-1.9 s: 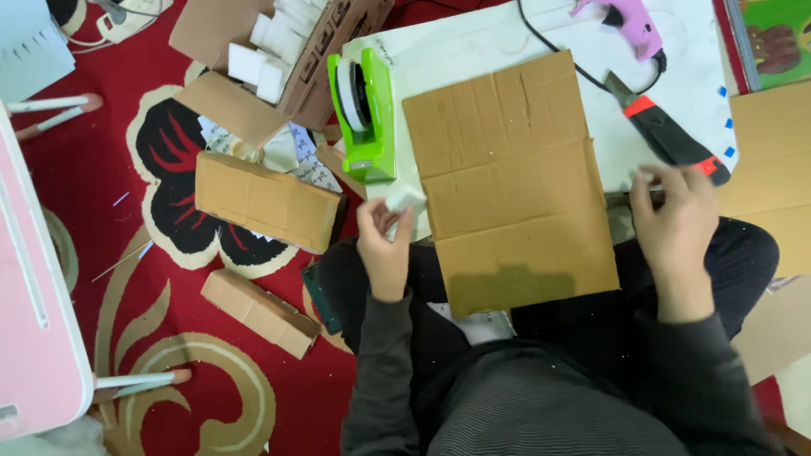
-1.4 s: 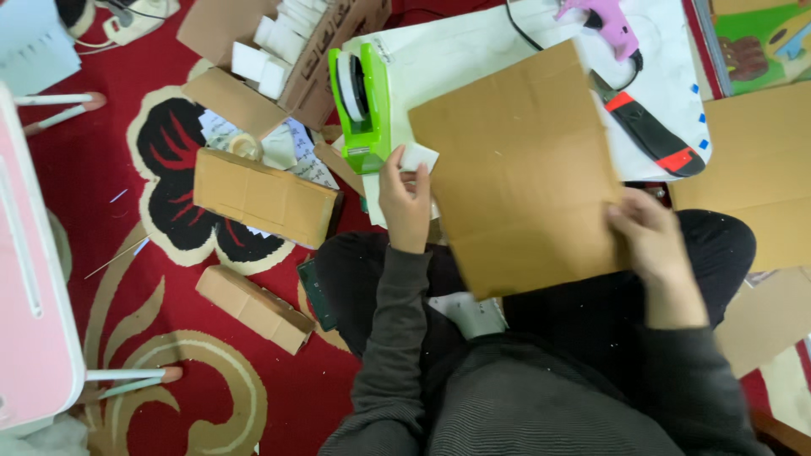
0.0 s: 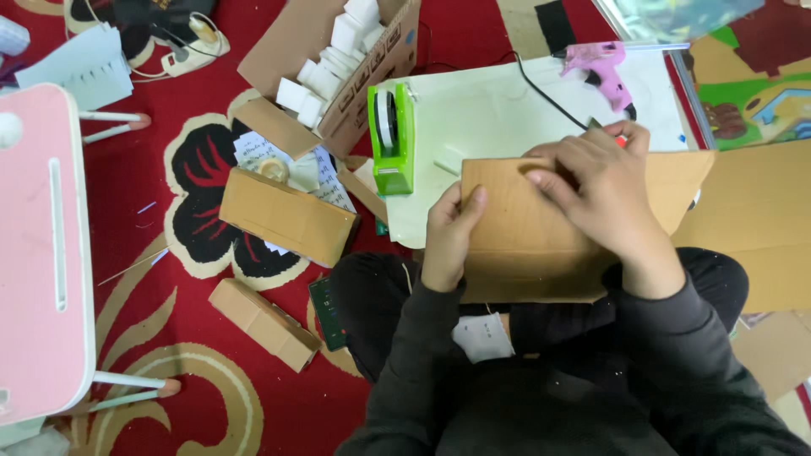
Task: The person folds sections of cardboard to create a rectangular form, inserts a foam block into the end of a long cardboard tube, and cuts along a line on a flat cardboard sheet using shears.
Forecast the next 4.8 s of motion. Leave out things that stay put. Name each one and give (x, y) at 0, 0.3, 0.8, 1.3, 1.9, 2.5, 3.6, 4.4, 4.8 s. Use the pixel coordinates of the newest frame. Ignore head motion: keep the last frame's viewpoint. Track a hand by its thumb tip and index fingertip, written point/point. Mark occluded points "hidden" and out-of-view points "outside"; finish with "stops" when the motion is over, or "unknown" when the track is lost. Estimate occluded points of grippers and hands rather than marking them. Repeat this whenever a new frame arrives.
creased brown cardboard sheet: (558, 228) (562, 232) (566, 232) (545, 219) (562, 235) (560, 231) (554, 238) (577, 268) (574, 260)
left hand: (483, 191)/(491, 183) (492, 181)/(498, 191) (516, 193)/(520, 191) (421, 218)/(404, 199) (460, 224)/(438, 189) (506, 245)/(493, 194) (518, 242)/(514, 220) (560, 269)/(550, 207) (567, 286)/(549, 206)
right hand: (526, 172)/(526, 166) (536, 166)/(540, 161) (603, 145)/(601, 147) (678, 174)/(700, 157) (657, 232)/(677, 188) (645, 221)/(651, 200) (553, 238)/(552, 225) (657, 223)/(652, 212) (654, 216)/(650, 213)

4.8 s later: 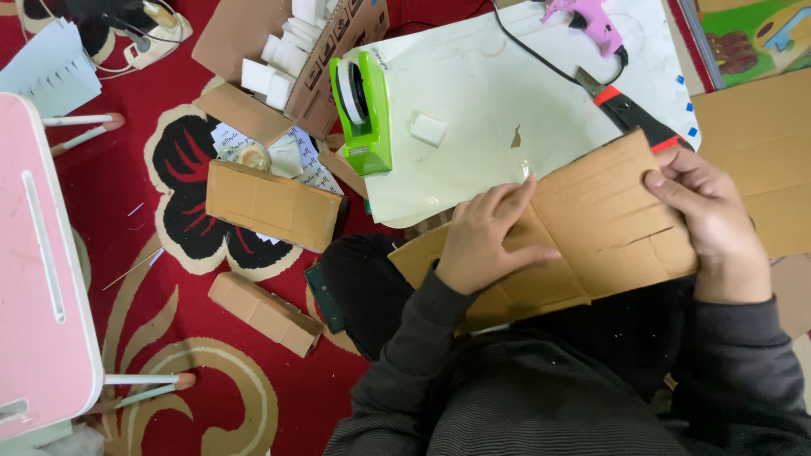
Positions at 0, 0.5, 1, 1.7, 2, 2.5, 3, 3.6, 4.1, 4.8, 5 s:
creased brown cardboard sheet: (558, 237) (570, 234) (567, 218) (553, 202) (548, 186) (553, 189) (551, 205) (558, 192) (561, 212) (489, 224) (490, 223)
left hand: (556, 261)/(533, 177) (497, 225)/(452, 195) (461, 216)/(424, 154) (453, 202)/(424, 156) (450, 192)/(424, 162) (463, 206)/(456, 178) (458, 194)/(461, 188) (450, 204)/(445, 189) (472, 219)/(469, 199) (449, 204)/(436, 170) (452, 204)/(451, 170)
right hand: (651, 177)/(646, 175) (654, 194)/(656, 178) (675, 194)/(698, 141) (660, 184)/(680, 131) (648, 174)/(675, 128) (654, 171)/(670, 141) (642, 177)/(644, 163) (664, 196)/(667, 151) (488, 214)/(479, 208) (495, 200)/(501, 196) (490, 199)/(494, 193)

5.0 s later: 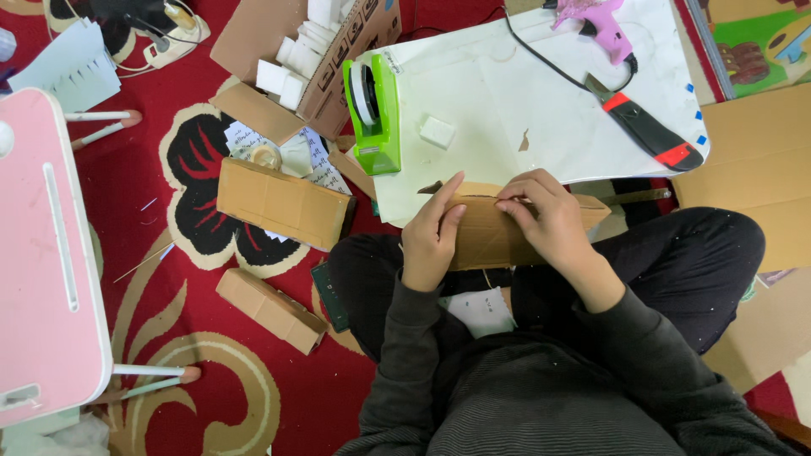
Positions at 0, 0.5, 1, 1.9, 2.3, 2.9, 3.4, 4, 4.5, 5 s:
creased brown cardboard sheet: (497, 225) (499, 228) (508, 227) (520, 221) (517, 215) (511, 211) (512, 213) (506, 212) (525, 209) (501, 220)
black and red utility knife: (645, 127) (645, 127) (645, 127) (636, 121) (639, 138) (511, 215) (520, 195) (540, 203) (644, 161) (626, 139)
left hand: (460, 206)/(459, 172) (471, 209)/(468, 176) (495, 207)/(482, 168) (465, 214)/(456, 192) (448, 206)/(438, 170) (449, 198)/(425, 183) (460, 179)/(461, 179) (458, 178)/(460, 176) (495, 216)/(443, 144) (480, 240)/(494, 195)
right hand: (498, 202)/(501, 196) (511, 204)/(515, 203) (519, 201)/(527, 204) (610, 142)/(632, 105) (634, 150)/(634, 115) (493, 217)/(495, 198) (508, 201)/(508, 181) (533, 209)/(530, 188) (623, 166)/(632, 145) (595, 165)/(605, 126)

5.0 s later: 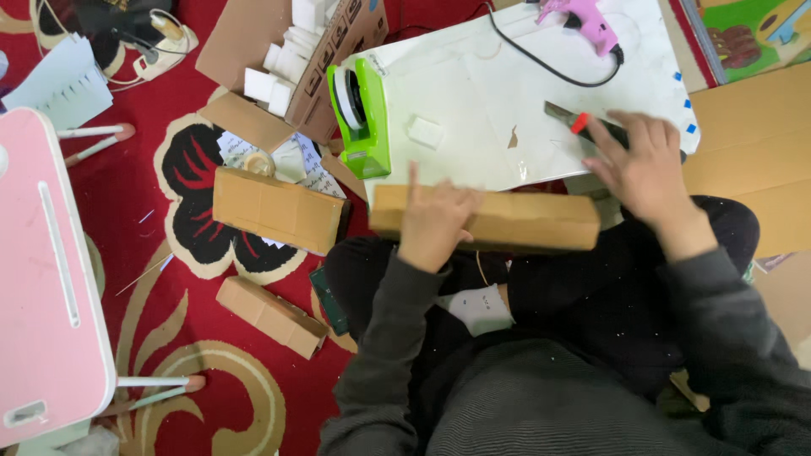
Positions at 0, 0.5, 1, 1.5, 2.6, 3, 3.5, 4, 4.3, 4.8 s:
creased brown cardboard sheet: (492, 218) (504, 227) (571, 223) (533, 230) (542, 248) (544, 234) (539, 239) (553, 239) (537, 234) (529, 231)
left hand: (472, 239)/(484, 193) (486, 263)/(491, 202) (531, 242)/(492, 197) (485, 209)/(467, 169) (497, 247)/(516, 193) (520, 249)/(471, 183) (513, 258)/(483, 187) (533, 240)/(505, 192) (533, 255)/(479, 186) (534, 258)/(501, 201)
right hand: (584, 159)/(591, 119) (558, 255)/(560, 218) (725, 197)/(753, 180) (558, 200)/(561, 170) (579, 273)/(556, 259) (575, 230)/(572, 205) (572, 240)/(572, 208) (605, 191)/(592, 171) (606, 212)/(669, 156) (527, 290)/(609, 176)

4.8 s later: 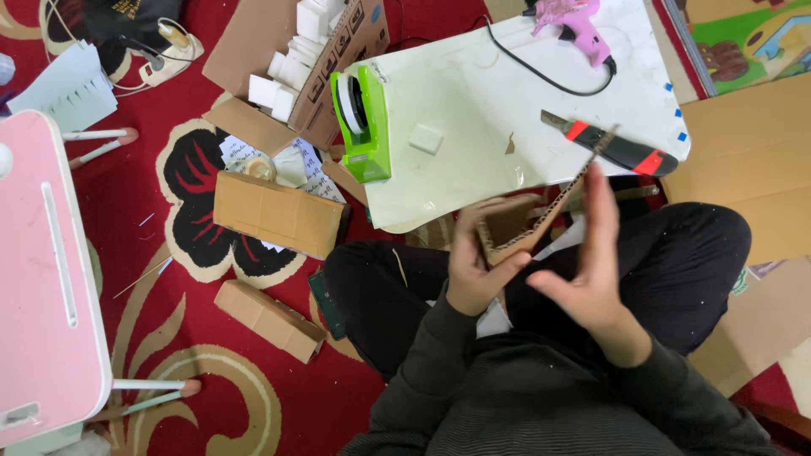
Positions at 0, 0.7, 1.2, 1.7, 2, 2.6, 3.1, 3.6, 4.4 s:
creased brown cardboard sheet: (526, 228) (558, 242) (545, 263) (546, 257) (549, 260) (545, 257) (519, 245) (483, 226) (483, 243)
small white foam block: (426, 138) (426, 138) (426, 138) (426, 138) (426, 138) (426, 138) (426, 138) (424, 142) (472, 240)
left hand: (531, 254)/(499, 199) (552, 295)/(539, 234) (548, 305)/(545, 242) (542, 315)/(549, 243) (561, 311)/(524, 232) (548, 304)/(548, 250) (492, 268)/(484, 231) (477, 252)/(453, 203) (484, 263)/(463, 215)
right hand: (524, 285)/(603, 174) (541, 314)/(601, 166) (515, 318)/(553, 190) (529, 313)/(548, 172) (531, 339)/(554, 172) (522, 329)/(560, 176) (492, 144)/(482, 118) (441, 139)/(429, 133) (488, 252)/(489, 237)

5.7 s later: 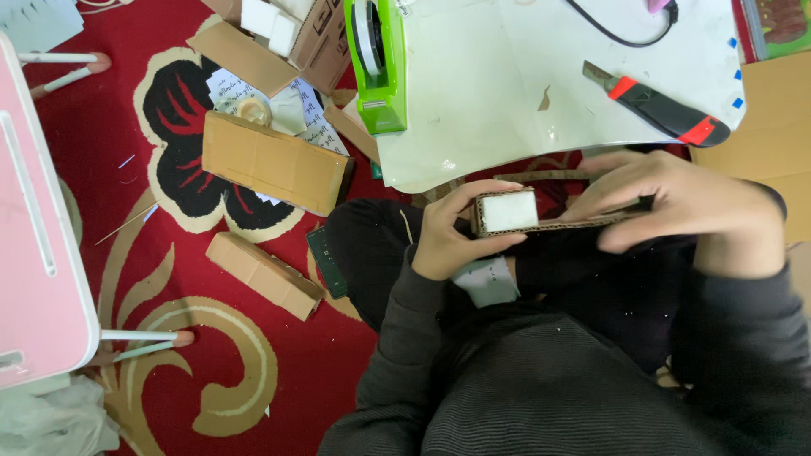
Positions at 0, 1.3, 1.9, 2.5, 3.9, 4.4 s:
creased brown cardboard sheet: (539, 222) (559, 202) (559, 214) (598, 205) (547, 220) (532, 224)
small white foam block: (509, 210) (533, 164) (549, 163) (563, 214) (535, 221) (523, 223)
left hand: (523, 239)/(510, 186) (544, 194)/(529, 146) (558, 193)/(547, 140) (578, 237)/(553, 178) (548, 248)/(528, 180) (549, 242)/(525, 193)
right hand: (605, 248)/(564, 223) (589, 174)/(581, 172) (585, 184)/(594, 185) outside/(675, 173) (539, 210)/(534, 191) (521, 219)/(542, 180)

